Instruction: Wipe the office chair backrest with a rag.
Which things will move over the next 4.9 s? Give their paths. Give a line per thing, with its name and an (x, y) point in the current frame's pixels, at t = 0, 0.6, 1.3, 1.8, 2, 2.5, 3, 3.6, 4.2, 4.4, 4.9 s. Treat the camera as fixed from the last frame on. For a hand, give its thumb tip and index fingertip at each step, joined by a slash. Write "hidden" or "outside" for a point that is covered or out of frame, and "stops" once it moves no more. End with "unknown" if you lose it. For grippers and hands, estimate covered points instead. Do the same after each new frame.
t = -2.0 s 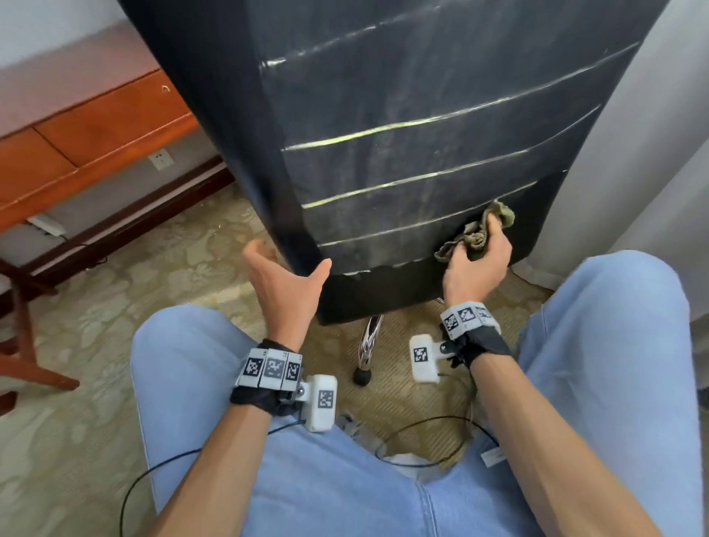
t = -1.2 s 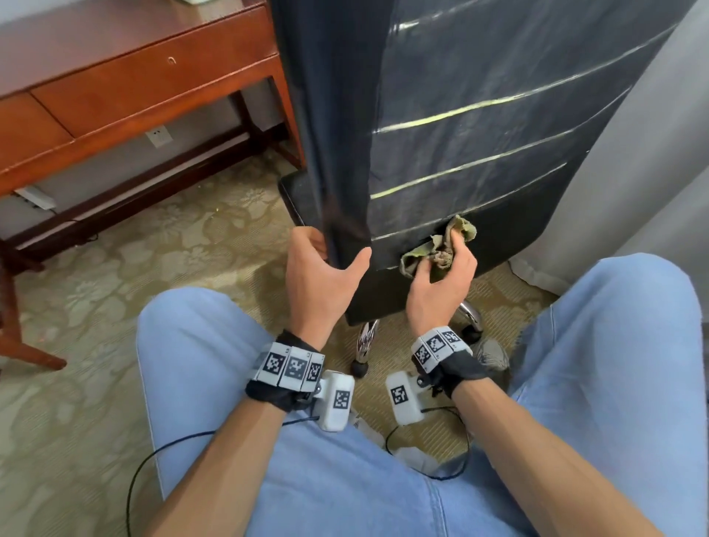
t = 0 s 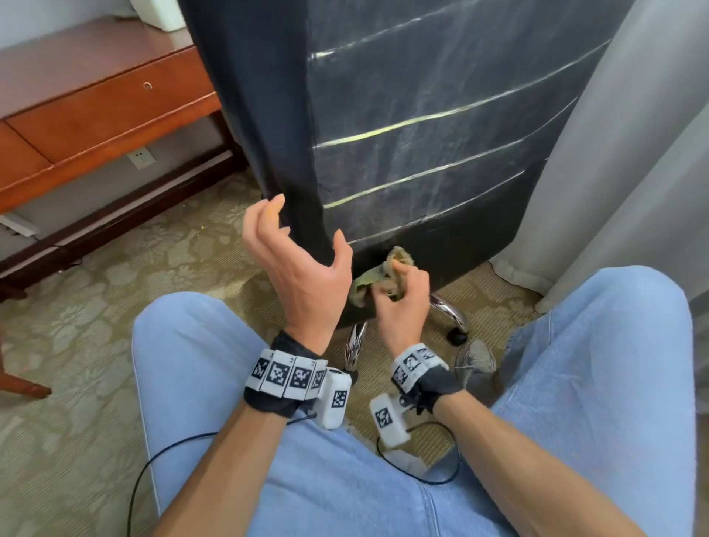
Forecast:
olive green rag: (380, 277) (457, 239) (411, 241) (338, 233) (321, 239) (285, 219) (299, 267) (310, 258) (329, 233) (349, 193) (353, 200)
black office chair: (415, 144) (388, 145) (377, 143) (376, 136) (378, 128) (379, 135) (374, 136) (381, 142) (379, 145) (375, 143) (368, 149)
left hand: (339, 239)/(286, 207) (308, 232)/(248, 199) (269, 228)/(231, 215) (241, 219)/(214, 203) (236, 219)/(214, 203) (241, 234)/(228, 216) (237, 246)/(236, 218) (252, 248)/(241, 224) (281, 240)/(244, 211) (287, 239)/(253, 210) (287, 237)/(246, 208)
right hand: (379, 289)/(387, 267) (474, 257)/(477, 226) (400, 244)/(426, 227) (349, 261)/(342, 228) (339, 264)/(323, 236) (310, 234)/(289, 214) (316, 278)/(296, 270) (326, 267)/(306, 261) (346, 243)/(329, 232) (365, 208)/(352, 193) (371, 210)/(357, 196)

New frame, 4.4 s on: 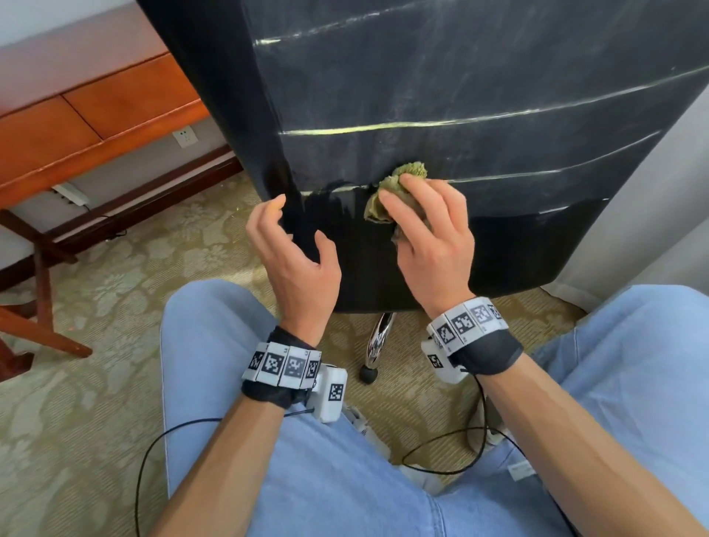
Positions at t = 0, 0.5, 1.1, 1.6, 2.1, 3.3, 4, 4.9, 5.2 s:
olive green rag: (392, 192) (395, 200) (416, 208) (429, 238) (452, 258) (516, 219) (515, 251) (536, 255) (588, 214)
black office chair: (427, 138) (418, 144) (414, 143) (411, 143) (409, 139) (409, 144) (418, 142) (416, 130) (415, 130)
left hand: (321, 236)/(288, 203) (321, 234)/(281, 199) (325, 235)/(282, 199) (327, 229)/(268, 195) (334, 229)/(270, 194) (370, 235)/(307, 212) (388, 231)/(322, 212) (385, 221)/(323, 205) (390, 226)/(325, 206)
right hand: (408, 210)/(396, 192) (415, 212)/(402, 196) (436, 219)/(422, 204) (442, 256)/(428, 227) (459, 272)/(452, 249) (535, 233)/(528, 201) (528, 264)/(524, 239) (548, 265)/(554, 238) (603, 221)/(627, 194)

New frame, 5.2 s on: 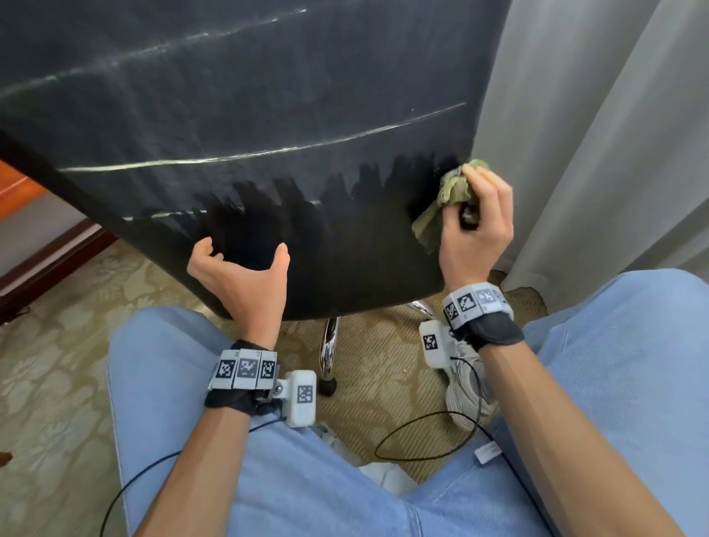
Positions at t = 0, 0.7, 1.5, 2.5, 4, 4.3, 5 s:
olive green rag: (448, 197) (401, 224) (179, 180) (219, 252) (254, 263) (213, 159) (261, 162)
black office chair: (282, 150) (285, 145) (333, 129) (304, 139) (273, 151) (269, 152) (261, 148)
left hand: (283, 244)/(214, 239) (279, 247)/(215, 238) (216, 277)/(157, 248) (185, 290)/(157, 250) (216, 274)/(178, 256) (218, 262)/(146, 239) (241, 243)/(173, 226)
right hand: (461, 200)/(470, 174) (412, 232)/(409, 212) (211, 182)/(183, 154) (246, 254)/(224, 245) (268, 265)/(251, 259) (226, 153)/(217, 145) (267, 157)/(267, 150)

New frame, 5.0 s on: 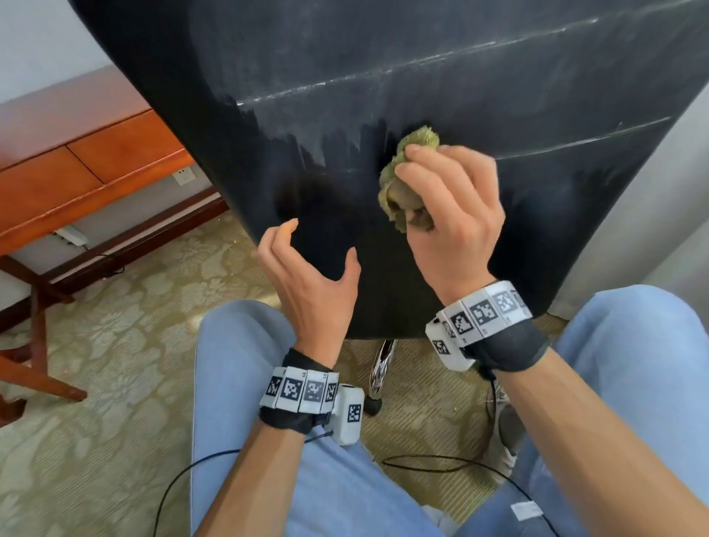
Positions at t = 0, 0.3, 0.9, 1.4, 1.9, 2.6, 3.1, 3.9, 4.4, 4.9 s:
olive green rag: (403, 180) (402, 248) (423, 246) (456, 201) (537, 156) (587, 153) (624, 160) (627, 145) (513, 153) (270, 58)
black office chair: (393, 166) (397, 163) (405, 162) (401, 157) (398, 158) (412, 156) (413, 153) (433, 145) (452, 148) (460, 168)
left hand: (352, 252)/(298, 226) (362, 248)/(303, 220) (369, 248)/(309, 222) (367, 245)/(310, 217) (399, 249)/(343, 217) (422, 248)/(359, 208) (422, 246)/(355, 206) (424, 257)/(375, 210) (363, 229)/(291, 185) (266, 183)/(116, 128)
right hand: (410, 177)/(412, 170) (407, 251)/(405, 239) (423, 254)/(424, 239) (458, 201)/(460, 192) (552, 151)/(552, 143) (609, 147)/(609, 140) (655, 152)/(656, 137) (646, 160)/(665, 123) (534, 149)/(547, 112) (315, 63)/(264, 2)

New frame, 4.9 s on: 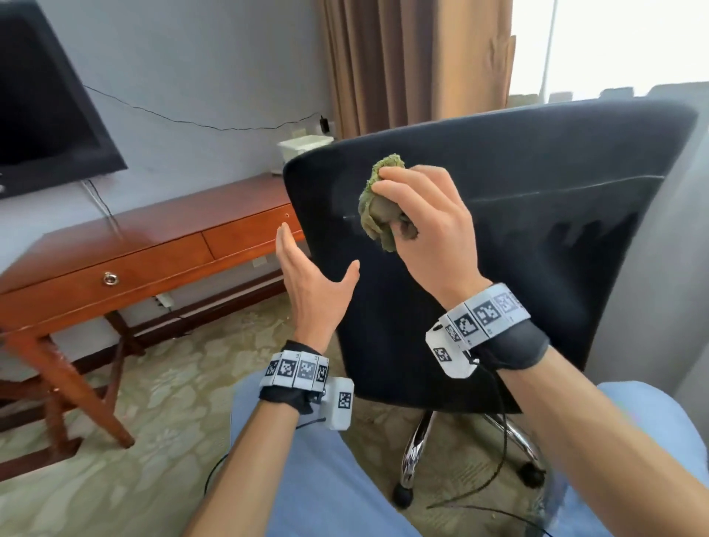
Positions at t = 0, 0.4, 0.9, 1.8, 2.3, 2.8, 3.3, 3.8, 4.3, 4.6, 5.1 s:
olive green rag: (381, 204) (330, 199) (329, 179) (377, 254) (399, 161) (398, 210) (409, 249) (438, 280) (410, 264) (417, 273) (466, 151)
left hand: (355, 261)/(284, 226) (350, 264)/(294, 223) (329, 264)/(298, 227) (336, 282)/(318, 243) (361, 250)/(331, 204) (352, 210)/(329, 149) (364, 223)/(351, 176) (431, 307)/(427, 243) (413, 278)/(397, 248) (416, 289)/(403, 258) (396, 216)/(372, 164)
right hand: (400, 206)/(383, 185) (346, 211)/(335, 199) (344, 184)/(330, 166) (389, 257)/(372, 253) (419, 158)/(403, 144) (421, 206)/(398, 194) (434, 249)/(407, 226) (430, 263)/(428, 243) (410, 284)/(415, 242) (407, 289)/(411, 257) (469, 162)/(478, 128)

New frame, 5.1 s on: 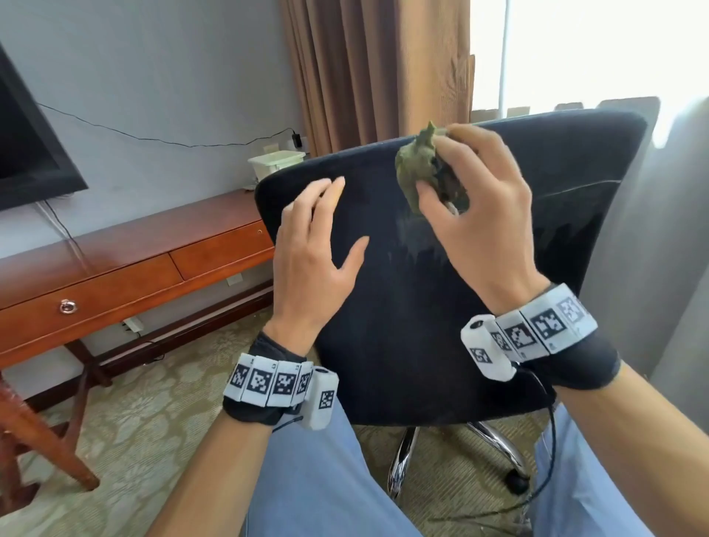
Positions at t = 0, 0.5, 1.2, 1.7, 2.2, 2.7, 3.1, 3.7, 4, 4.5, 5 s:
olive green rag: (424, 169) (390, 249) (407, 272) (411, 227) (366, 243) (452, 153) (422, 269) (437, 264) (468, 213) (444, 255) (454, 214)
black office chair: (438, 266) (450, 267) (440, 264) (436, 254) (441, 253) (441, 261) (442, 267) (439, 270) (437, 271) (430, 277) (421, 272)
left hand: (361, 234)/(333, 183) (331, 205)/(307, 160) (361, 236)/(311, 197) (361, 241)/(325, 198) (311, 249)/(307, 194) (370, 229)/(347, 171) (377, 224)/(363, 156) (407, 222)/(399, 138) (393, 222)/(395, 139) (378, 225)/(363, 145) (402, 221)/(388, 138)
right hand: (428, 180)/(434, 146) (409, 261)/(391, 243) (420, 281)/(410, 263) (429, 238)/(419, 227) (381, 253)/(370, 242) (470, 170)/(468, 148) (438, 276)/(429, 265) (450, 274)/(444, 261) (484, 229)/(481, 207) (470, 269)/(453, 251) (475, 222)/(461, 215)

